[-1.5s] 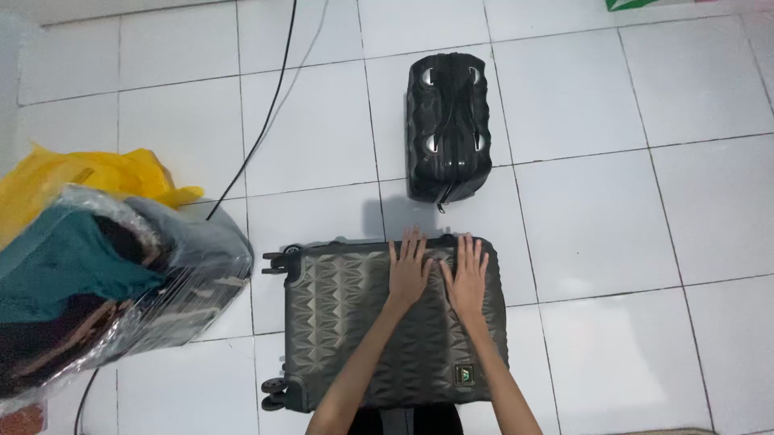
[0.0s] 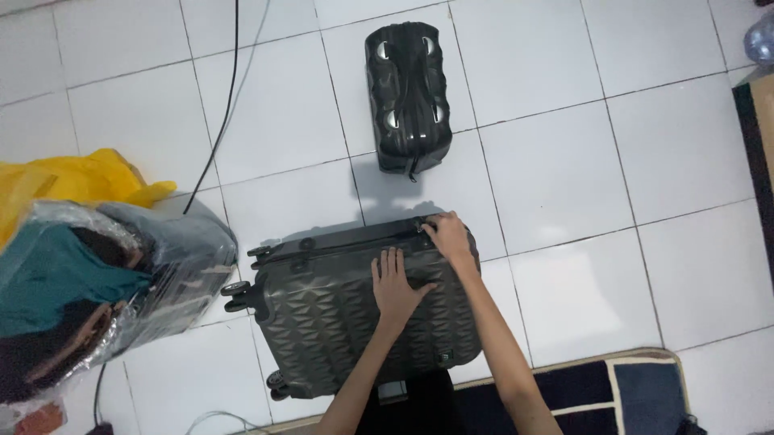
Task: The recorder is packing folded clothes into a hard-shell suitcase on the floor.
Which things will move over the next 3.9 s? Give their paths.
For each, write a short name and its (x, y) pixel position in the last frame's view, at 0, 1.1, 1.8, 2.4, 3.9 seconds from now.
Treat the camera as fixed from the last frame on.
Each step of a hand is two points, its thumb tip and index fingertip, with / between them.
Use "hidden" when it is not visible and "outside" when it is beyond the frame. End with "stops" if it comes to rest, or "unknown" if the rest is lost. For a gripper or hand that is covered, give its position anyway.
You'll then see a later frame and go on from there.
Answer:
left hand: (437, 286)/(396, 249) (437, 288)/(398, 253) (425, 269)/(391, 235) (416, 268)/(390, 245) (431, 360)/(461, 359)
right hand: (423, 225)/(430, 219) (472, 226)/(473, 235) (479, 302)/(479, 313) (473, 322)/(474, 321) (434, 362)/(436, 351)

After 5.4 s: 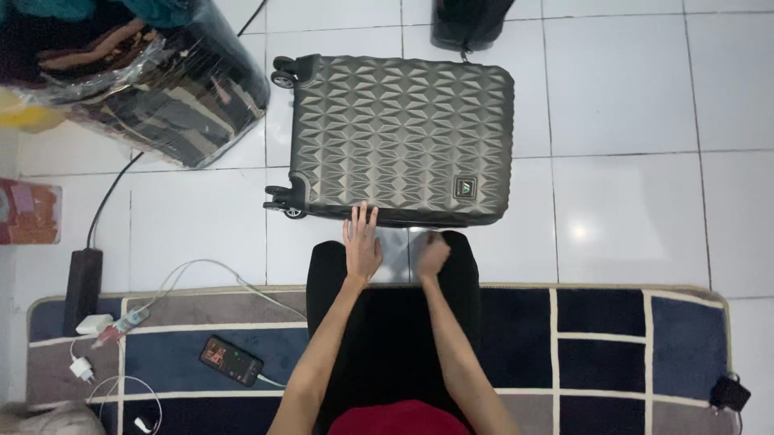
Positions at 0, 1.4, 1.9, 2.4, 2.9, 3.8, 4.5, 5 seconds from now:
gray hard-shell suitcase: (402, 140) (398, 142) (399, 144) (393, 143) (385, 142) (382, 126) (402, 124) (411, 131)
left hand: (376, 240)/(375, 207) (393, 223)/(381, 223) (368, 239)/(370, 238) (295, 230)/(297, 227) (291, 234)/(292, 230) (309, 201)/(308, 198) (309, 140)/(306, 135) (309, 112)/(304, 107)
right hand: (427, 231)/(428, 235) (391, 232)/(394, 203) (399, 236)/(396, 204) (373, 230)/(380, 201) (285, 209)/(271, 192) (335, 225)/(314, 206) (348, 223)/(329, 205) (340, 227)/(323, 208)

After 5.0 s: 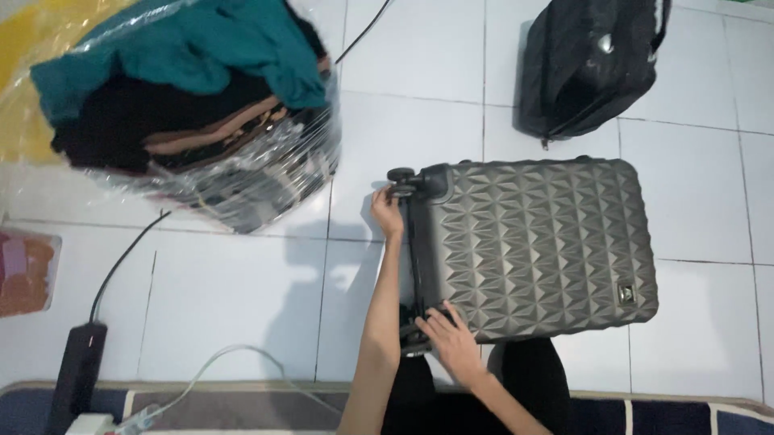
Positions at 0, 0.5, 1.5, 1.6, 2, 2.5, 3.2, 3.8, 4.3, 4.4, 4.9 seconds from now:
gray hard-shell suitcase: (530, 249) (531, 258) (524, 266) (512, 266) (528, 278) (573, 284) (637, 288) (644, 258) (622, 201) (612, 192) (589, 160)
left hand: (397, 193)/(392, 187) (389, 294)/(387, 284) (464, 361)/(426, 350) (433, 347)/(386, 351) (436, 346)/(402, 331) (462, 312)/(408, 314) (497, 218)/(492, 204) (665, 229)/(711, 195) (637, 150)/(670, 107) (623, 130)/(655, 87) (586, 90)/(582, 83)
right hand: (436, 343)/(420, 317) (456, 351)/(463, 311) (632, 344)/(633, 329) (634, 335)/(622, 322) (634, 337)/(619, 323) (730, 330)/(708, 315) outside outside (669, 135)/(699, 99) (657, 116)/(683, 80) (615, 77)/(650, 24)

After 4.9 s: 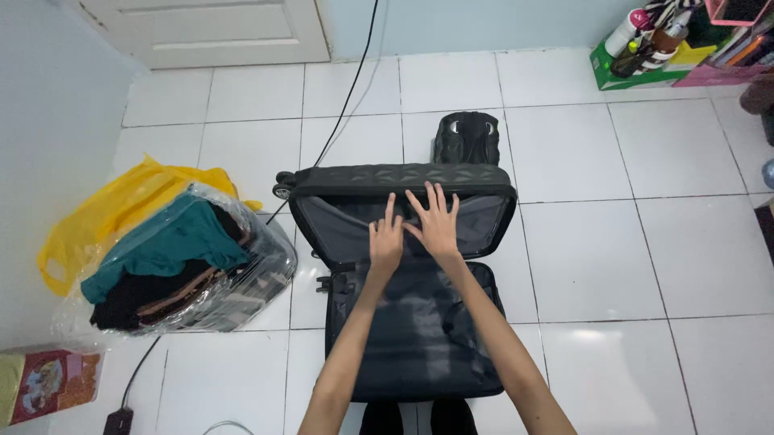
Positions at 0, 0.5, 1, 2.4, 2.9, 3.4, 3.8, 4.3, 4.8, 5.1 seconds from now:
gray hard-shell suitcase: (409, 275) (403, 270) (400, 261) (407, 269) (395, 264) (396, 266) (411, 264) (413, 268) (407, 268) (416, 280)
left hand: (400, 224)/(398, 219) (391, 209)/(389, 205) (395, 227)/(387, 202) (319, 272)/(308, 259) (305, 275)/(299, 269) (309, 282)/(302, 271) (319, 267)/(312, 252) (321, 260)/(314, 251) (376, 278)/(365, 258) (410, 308)/(410, 283)
right hand: (403, 219)/(408, 187) (407, 201)/(411, 197) (418, 196)/(416, 189) (491, 232)/(494, 221) (472, 216)/(470, 204) (469, 216)/(470, 205) (488, 228)/(490, 218) (488, 232)/(491, 223) (472, 241)/(482, 233) (429, 301)/(435, 281)

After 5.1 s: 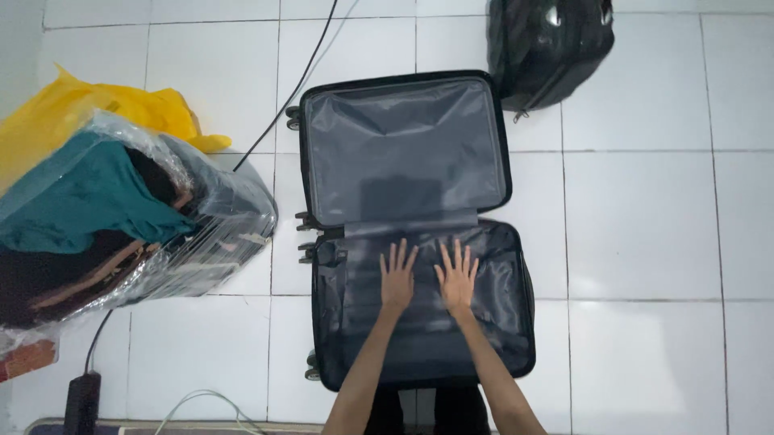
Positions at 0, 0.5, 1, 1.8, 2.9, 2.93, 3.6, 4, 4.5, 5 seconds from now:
left hand: (412, 270)/(413, 243) (426, 371)/(421, 345) (420, 403)/(412, 377) (446, 383)/(439, 367) (408, 360)/(403, 335) (400, 362)/(393, 335) (336, 351)/(327, 344) (301, 367)/(295, 362) (348, 383)/(333, 360) (409, 394)/(396, 370)
right hand: (435, 264)/(443, 242) (451, 352)/(463, 330) (425, 385)/(437, 366) (489, 360)/(502, 332) (422, 358)/(437, 338) (415, 359)/(429, 338) (354, 331)/(342, 329) (281, 379)/(279, 356) (341, 383)/(341, 360) (409, 373)/(420, 355)

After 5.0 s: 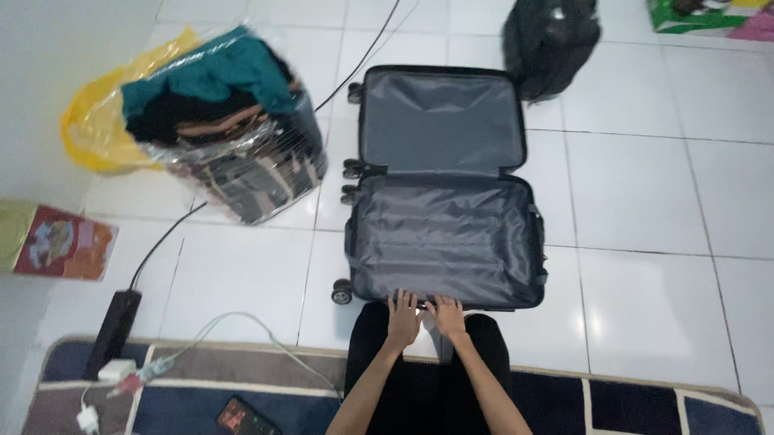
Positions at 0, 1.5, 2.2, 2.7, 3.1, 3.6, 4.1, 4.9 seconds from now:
clear plastic bag of folded clothes: (226, 123) (248, 75) (247, 87) (260, 107) (263, 100) (273, 120) (271, 131) (276, 133)
left hand: (426, 309)/(416, 290) (258, 114)/(238, 87) (216, 134)/(171, 140) (215, 158)/(215, 161) (236, 156)/(236, 162) (302, 190)/(302, 198) (243, 176)/(210, 193) (207, 187)/(221, 197)
right hand: (425, 303)/(435, 293) (285, 86)/(274, 47) (302, 96)/(344, 76) (298, 157)/(293, 160) (305, 129)/(307, 133) (333, 121)/(337, 127) (334, 136)/(336, 142) (334, 154)/(337, 157)

